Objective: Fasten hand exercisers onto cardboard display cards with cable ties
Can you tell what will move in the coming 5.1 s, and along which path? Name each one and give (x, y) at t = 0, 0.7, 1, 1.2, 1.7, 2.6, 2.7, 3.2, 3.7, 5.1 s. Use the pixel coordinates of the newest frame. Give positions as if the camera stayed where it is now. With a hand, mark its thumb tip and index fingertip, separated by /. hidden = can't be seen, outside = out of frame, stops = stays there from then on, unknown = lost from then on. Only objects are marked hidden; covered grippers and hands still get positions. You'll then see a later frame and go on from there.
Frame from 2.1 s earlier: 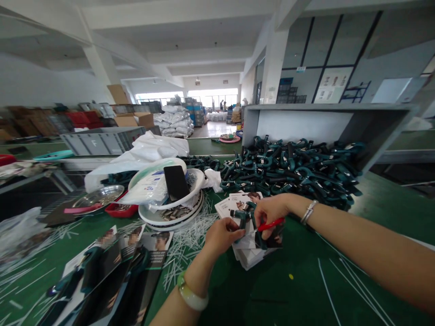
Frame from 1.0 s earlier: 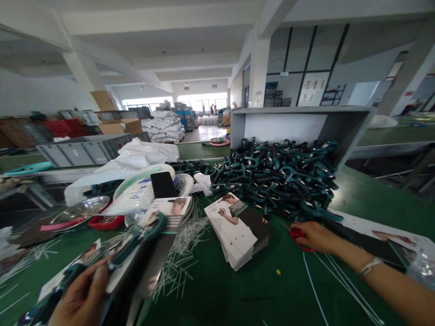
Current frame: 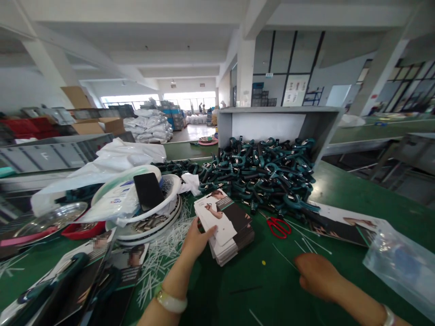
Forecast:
printed cardboard display card: (220, 217) (217, 212) (218, 205) (217, 204) (222, 205) (219, 216) (218, 215) (223, 216) (235, 234) (201, 232)
white cable tie: (287, 259) (227, 221) (223, 222) (224, 222) (228, 222) (231, 222) (231, 220) (230, 229) hidden (209, 229)
right hand: (308, 276)/(302, 277) (230, 226)/(230, 224) (226, 226)/(229, 226) (228, 228)/(230, 229) (228, 222)/(230, 221) (238, 227)/(235, 229) (236, 224)/(237, 232) (228, 219)/(231, 230) unknown

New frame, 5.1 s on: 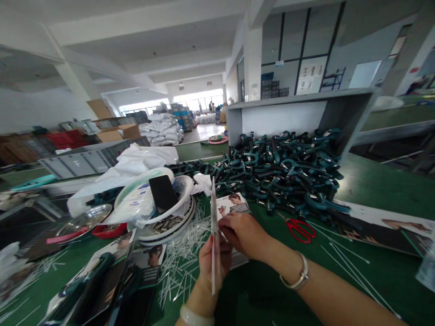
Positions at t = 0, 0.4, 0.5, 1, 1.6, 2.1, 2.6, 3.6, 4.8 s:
printed cardboard display card: (215, 235) (238, 231) (238, 229) (238, 231) (236, 226) (237, 228) (238, 227) (236, 227) (242, 229)
white cable tie: hidden hidden hidden hidden (345, 268) (340, 267) (330, 268) (275, 237) (250, 228)
left hand: (218, 234)/(218, 234) (225, 235)/(226, 231) (228, 235)/(228, 228) (236, 234)/(235, 229) (231, 222)/(224, 209) (222, 228)/(211, 218) (242, 253)/(245, 246) (288, 268)/(286, 274) (231, 237)/(223, 246)
right hand: (222, 230)/(220, 235) (240, 219)/(235, 204) (244, 221)/(240, 201) (240, 228)/(235, 229) (314, 228)/(317, 233) (336, 259)/(331, 260) (357, 284)/(348, 283) (275, 243)/(277, 245) (249, 223)/(254, 228)

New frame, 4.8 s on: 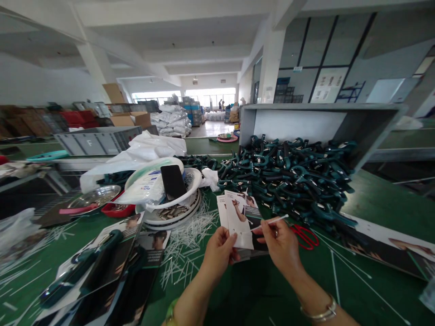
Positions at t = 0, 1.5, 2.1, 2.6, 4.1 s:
printed cardboard display card: (250, 225) (262, 224) (277, 227) (275, 228) (235, 215)
white cable tie: (262, 225) (266, 215) (262, 216) (275, 231) (226, 232)
left hand: (240, 231)/(230, 239) (249, 228)/(252, 231) (268, 219)/(272, 221) (278, 229)/(272, 235) (228, 222)/(227, 224)
right hand: (260, 221)/(263, 227) (268, 247)/(263, 236) (285, 230)/(280, 225) (287, 231)/(282, 226) (227, 240)/(227, 231)

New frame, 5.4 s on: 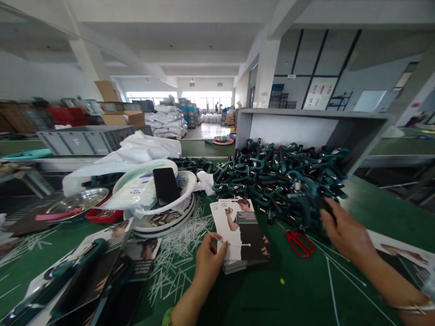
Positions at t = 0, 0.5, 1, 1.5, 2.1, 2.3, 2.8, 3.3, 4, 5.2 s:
white cable tie: (243, 213) (237, 214) (231, 214) (239, 220) (238, 223) (238, 223) (239, 223) (239, 223) (239, 224) (242, 221)
dark teal hand exerciser: (322, 206) (238, 220) (236, 229) (238, 229) stops
left hand: (225, 242)/(220, 241) (227, 243)/(221, 242) (219, 215)/(214, 209) (238, 215)/(240, 215) (237, 219)/(237, 219) (237, 219)/(236, 219) (237, 220)/(236, 220) (237, 223)/(241, 221) stops
right hand: (322, 214)/(322, 200) (249, 213)/(244, 212) (247, 234)/(238, 227) (240, 222)/(241, 226) (238, 225)/(242, 229) (238, 225)/(242, 229) (239, 224)/(242, 229) (239, 225)/(242, 229) (238, 227)/(240, 231) (240, 223)/(239, 222)

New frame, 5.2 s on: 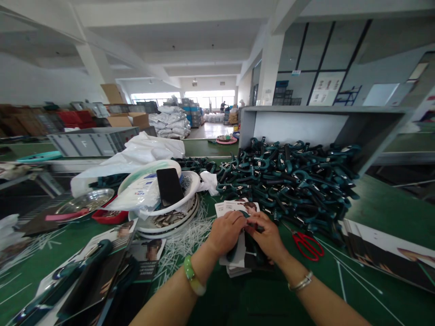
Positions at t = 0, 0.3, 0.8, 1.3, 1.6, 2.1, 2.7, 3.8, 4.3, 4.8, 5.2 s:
white cable tie: (247, 223) (245, 225) (241, 228) (242, 230) hidden hidden hidden hidden hidden hidden hidden
white cable tie: (247, 253) (247, 253) (247, 253) (247, 253) (247, 253) (228, 245) (230, 237) stops
dark teal hand exerciser: (244, 230) (244, 230) (240, 226) (240, 228) (242, 231) (235, 227) stops
left hand: (243, 224)/(244, 223) (245, 224)/(246, 224) (237, 229)/(238, 220) (241, 222)/(239, 221) (234, 217)/(231, 212) (223, 240)/(224, 239) (224, 240)/(229, 238) (224, 241)/(232, 239) (229, 241)/(232, 241) (223, 241)/(225, 236) (223, 242)/(227, 235)
right hand: (245, 225)/(244, 223) (243, 226)/(242, 227) (245, 230)/(241, 234) (247, 234)/(243, 238) (255, 247)/(247, 239) (236, 250)/(233, 250) (231, 238)/(231, 235) (230, 245)/(230, 236) (233, 239)/(229, 241) (257, 218)/(253, 218) (238, 239)/(236, 244)

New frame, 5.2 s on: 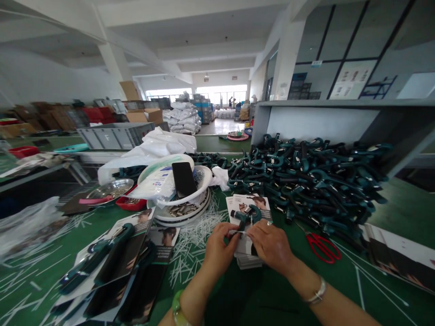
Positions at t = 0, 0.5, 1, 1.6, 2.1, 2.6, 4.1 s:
red-handled scissors: (322, 246) (322, 246) (322, 246) (322, 246) (322, 246) (320, 245) (276, 240)
printed cardboard display card: (254, 225) (254, 225) (254, 225) (254, 225) (254, 225) (270, 234) (267, 235)
white cable tie: (243, 232) (253, 236) (253, 238) (253, 243) (256, 240) hidden hidden
dark teal hand exerciser: (248, 223) (253, 223) (252, 224) (257, 227) stops
left hand: (236, 235)/(240, 229) (247, 237)/(249, 237) (245, 239)/(250, 235) (243, 240)/(244, 230) (248, 237)/(244, 235) (245, 238)/(242, 233) (257, 234)/(257, 239)
right hand: (252, 234)/(249, 238) (257, 240)/(255, 245) (261, 239)/(256, 241) (259, 251)/(261, 260) (262, 249)/(261, 257) (323, 246)/(316, 240) (284, 240)/(272, 229)

